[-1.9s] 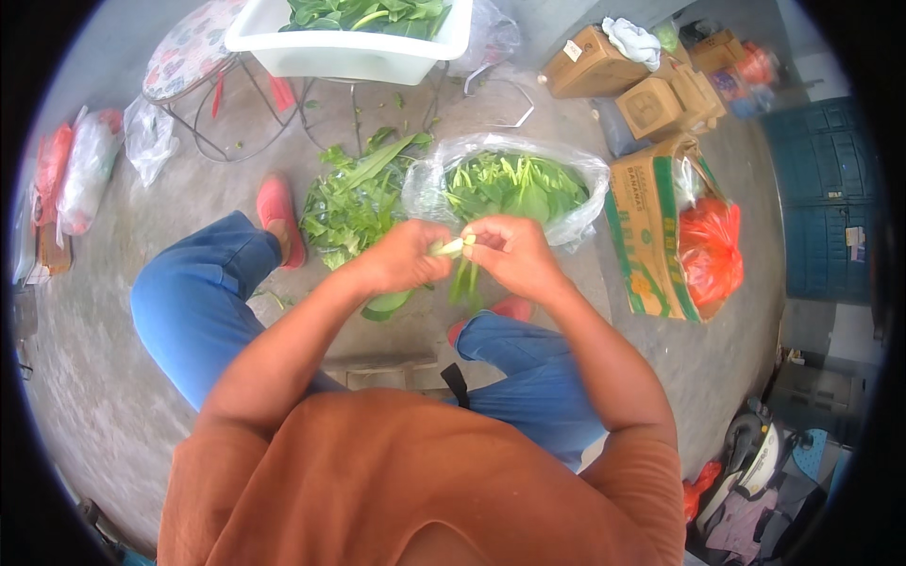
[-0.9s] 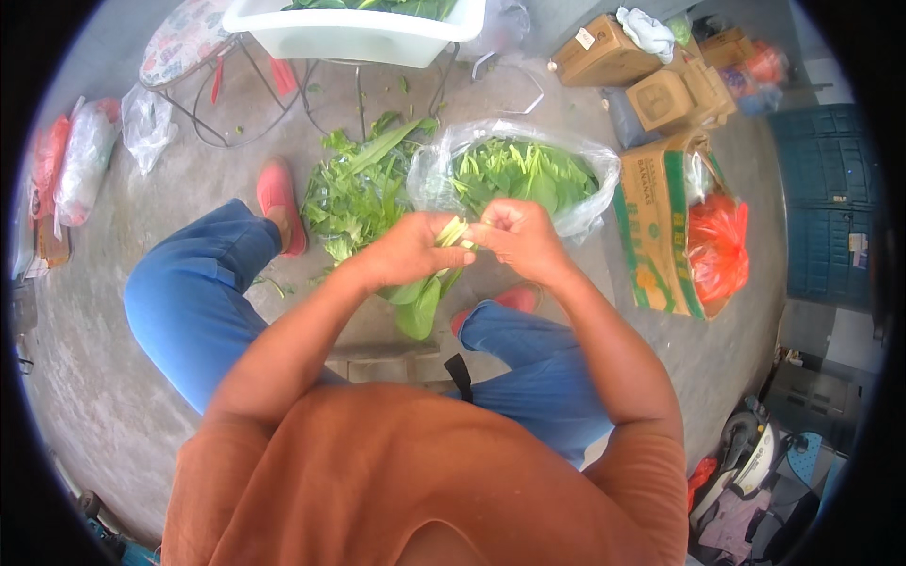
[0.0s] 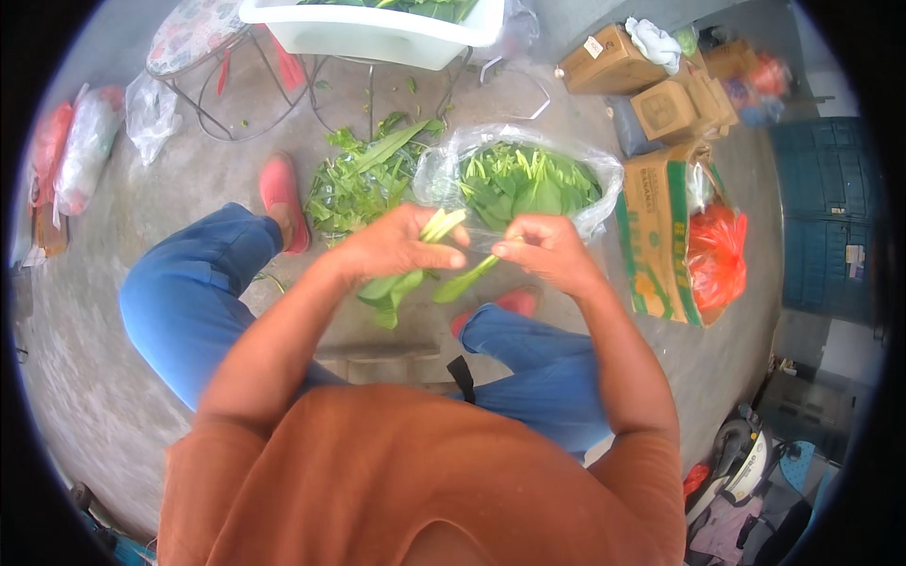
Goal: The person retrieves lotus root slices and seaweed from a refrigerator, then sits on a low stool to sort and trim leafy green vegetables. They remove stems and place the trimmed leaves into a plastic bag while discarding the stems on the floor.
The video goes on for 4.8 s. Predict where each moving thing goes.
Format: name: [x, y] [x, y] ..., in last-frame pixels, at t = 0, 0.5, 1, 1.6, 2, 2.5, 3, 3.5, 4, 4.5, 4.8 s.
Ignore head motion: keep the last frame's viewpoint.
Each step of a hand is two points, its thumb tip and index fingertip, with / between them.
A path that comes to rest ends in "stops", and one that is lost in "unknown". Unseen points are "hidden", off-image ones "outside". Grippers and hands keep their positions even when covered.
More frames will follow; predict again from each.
bunch of leafy greens: [411, 262] [400, 308] [385, 229] [412, 212] [437, 204] [414, 210] [429, 221] [420, 214] [412, 223] [404, 224] [362, 201]
small bok choy plant: hidden hidden hidden [495, 203] [485, 207] [489, 235] [480, 222] [473, 211] [461, 217] [467, 230] [415, 226]
left hand: [457, 266]/[462, 248] [424, 318]/[423, 310] [405, 214]/[407, 218] [436, 195]/[434, 194] [469, 193]/[464, 182] [456, 196]/[449, 201] [467, 212]/[465, 209] [453, 195]/[445, 198] [451, 214]/[442, 210] [440, 217]/[434, 219] [391, 176]/[390, 186]
right hand: [497, 248]/[506, 253] [480, 322]/[480, 312] [468, 192]/[465, 180] [497, 180]/[502, 169] [496, 169]/[499, 175] [496, 183]/[493, 184] [475, 197]/[473, 198] [482, 184]/[475, 184] [458, 203]/[452, 202] [458, 198]/[452, 194] [435, 216]/[435, 213]

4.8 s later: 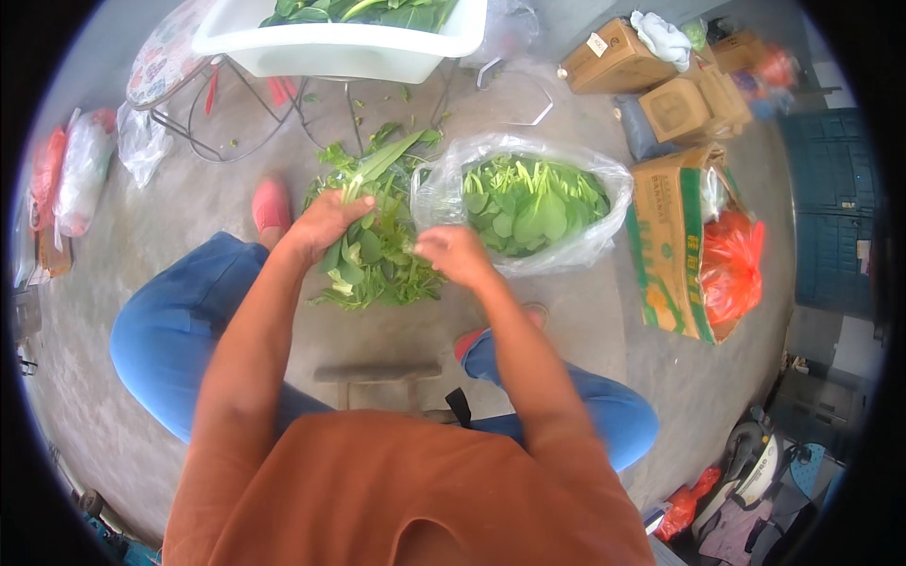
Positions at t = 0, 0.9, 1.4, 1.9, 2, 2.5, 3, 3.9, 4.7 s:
bunch of leafy greens: [348, 229] [482, 215] [452, 228] [415, 236] [425, 233] [417, 241] [385, 238] [327, 41] outside
small bok choy plant: hidden [518, 223] [491, 243] [481, 229] [473, 227] [464, 243] [458, 223] hidden hidden
bunch of leafy greens: hidden hidden hidden hidden hidden hidden hidden [533, 192] [529, 224]
left hand: [378, 201]/[378, 211] [522, 201]/[518, 198] [499, 212]/[500, 206] [458, 218]/[448, 214] [465, 220]/[458, 213] [458, 239]/[456, 234] [435, 221]/[432, 220] [410, 13]/[399, 0] [535, 185]/[524, 160]
right hand: [430, 239]/[430, 235] [525, 176]/[529, 175] [510, 182]/[506, 176] [486, 193]/[493, 191] [488, 189]/[495, 192] [470, 216]/[481, 227] [491, 187]/[487, 197] [528, 171]/[532, 171] [554, 187]/[544, 171]

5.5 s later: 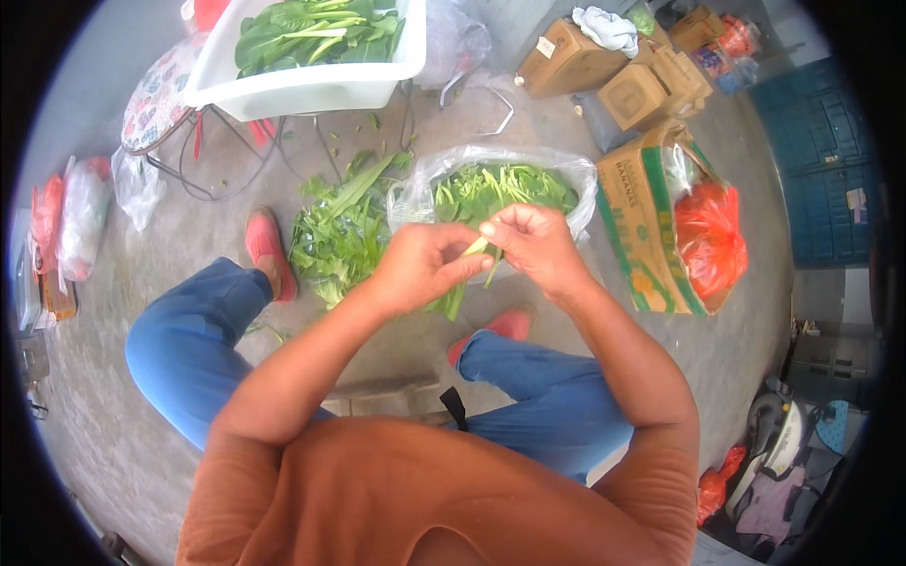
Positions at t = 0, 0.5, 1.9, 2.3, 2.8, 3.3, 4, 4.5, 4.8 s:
bunch of leafy greens: [464, 273] [466, 280] [429, 270] [378, 242] [371, 243] [460, 201] [439, 233] [464, 259] [423, 250]
small bok choy plant: hidden hidden hidden hidden [458, 204] [487, 175] [496, 247] [486, 238] [476, 283]
left hand: [483, 255]/[478, 253] [458, 257]/[463, 258] [432, 283]/[440, 273] [395, 248]/[398, 246] [390, 212]/[397, 218] [484, 203]/[480, 189] [467, 249]/[455, 239] [481, 260]/[469, 251] [453, 256]/[450, 254]
right hand: [486, 230]/[486, 236] [483, 236]/[482, 243] [450, 259]/[452, 276] [446, 329]/[441, 324] [450, 198]/[456, 193] [497, 190]/[495, 182] [513, 213]/[513, 222] [478, 231]/[487, 245] [485, 246]/[491, 255]

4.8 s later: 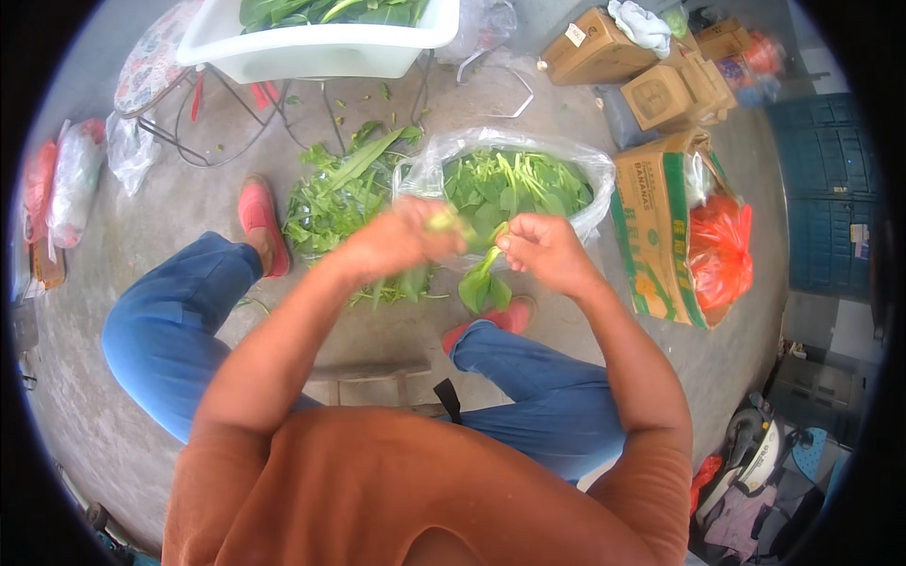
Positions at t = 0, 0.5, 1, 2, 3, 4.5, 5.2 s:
bunch of leafy greens: [432, 238] [417, 235] [389, 233] [417, 257] [407, 277] outside outside
small bok choy plant: [486, 276] [493, 291] [480, 275] [456, 244] [456, 274] hidden hidden
bunch of leafy greens: hidden hidden hidden hidden hidden [494, 181] [479, 241]
left hand: [465, 247]/[462, 244] [467, 231]/[467, 227] [418, 207]/[421, 215] [454, 253]/[449, 243] [450, 250]/[447, 252] [417, 101]/[432, 78] [494, 235]/[485, 216]
right hand: [498, 238]/[503, 248] [484, 232]/[489, 249] [488, 218]/[491, 229] [453, 215]/[463, 220] [468, 240]/[462, 235] [506, 179]/[505, 168] [513, 197]/[511, 207]

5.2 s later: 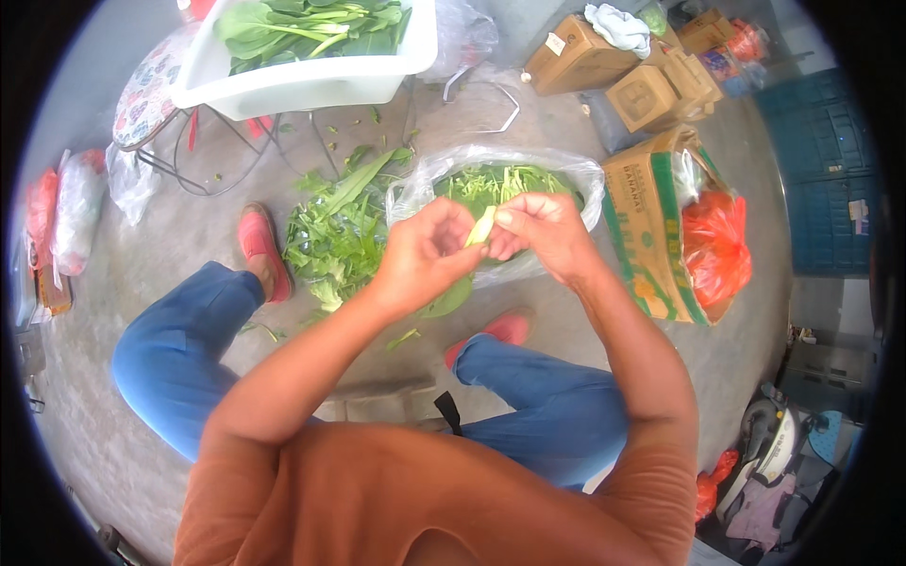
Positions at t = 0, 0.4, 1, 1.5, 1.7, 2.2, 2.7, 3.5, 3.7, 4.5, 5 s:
bunch of leafy greens: [467, 258] [432, 307] [431, 316] [426, 315] [426, 316] [431, 298] [413, 303] [362, 262] [369, 257] [436, 255] [415, 277]
small bok choy plant: hidden hidden hidden hidden hidden hidden hidden hidden [517, 196] [487, 260] [458, 281]
left hand: [481, 251]/[471, 234] [446, 291]/[448, 280] [424, 294]/[416, 284] [431, 299]/[418, 278] [441, 302]/[422, 280] [432, 299]/[430, 279] [441, 292]/[444, 293] [394, 247]/[398, 250] [401, 246]/[400, 247] [460, 262]/[452, 255] [459, 237]/[462, 246]
right hand: [498, 213]/[497, 223] [464, 264]/[454, 268] [442, 258]/[452, 272] [439, 255]/[460, 272] [441, 255]/[459, 274] [446, 256]/[464, 273] [442, 260]/[452, 274] [520, 196]/[525, 191] [516, 195]/[520, 188] [484, 241]/[487, 234] [470, 226]/[458, 227]

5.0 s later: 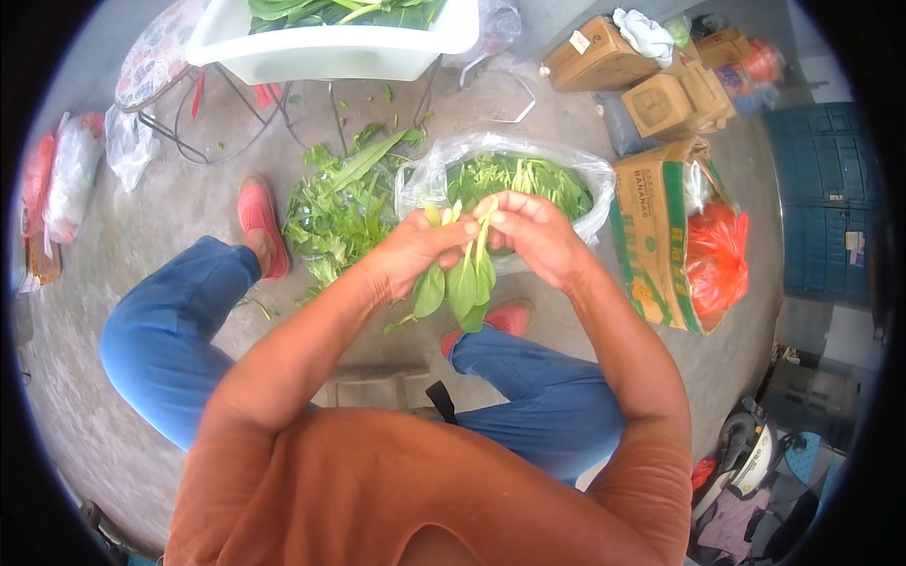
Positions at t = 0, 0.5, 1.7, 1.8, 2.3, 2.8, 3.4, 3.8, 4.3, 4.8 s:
bunch of leafy greens: [432, 262] [432, 259] [430, 277] [425, 274] [384, 238] [369, 20] outside stops
small bok choy plant: [473, 269] [467, 264] [473, 245] [471, 242] [461, 308] hidden hidden hidden hidden hidden
small bok choy plant: hidden hidden hidden hidden hidden hidden [548, 200] [557, 206] [509, 290] [476, 278]
left hand: [478, 225]/[479, 234] [479, 242]/[466, 239] [468, 248]/[468, 249] [469, 253]/[465, 253] [405, 244]/[405, 243] [397, 11]/[415, 1] [476, 121]/[502, 99] [559, 205]/[560, 185] [511, 259]/[509, 266] [473, 261]/[450, 266]
right hand: [489, 215]/[476, 215] [487, 217]/[494, 226] [478, 232]/[473, 241] [477, 238]/[475, 249] [461, 311]/[452, 301] [522, 180]/[529, 177] [564, 184]/[565, 179] [597, 179]/[595, 171] [530, 246]/[523, 246] [490, 245]/[493, 248]

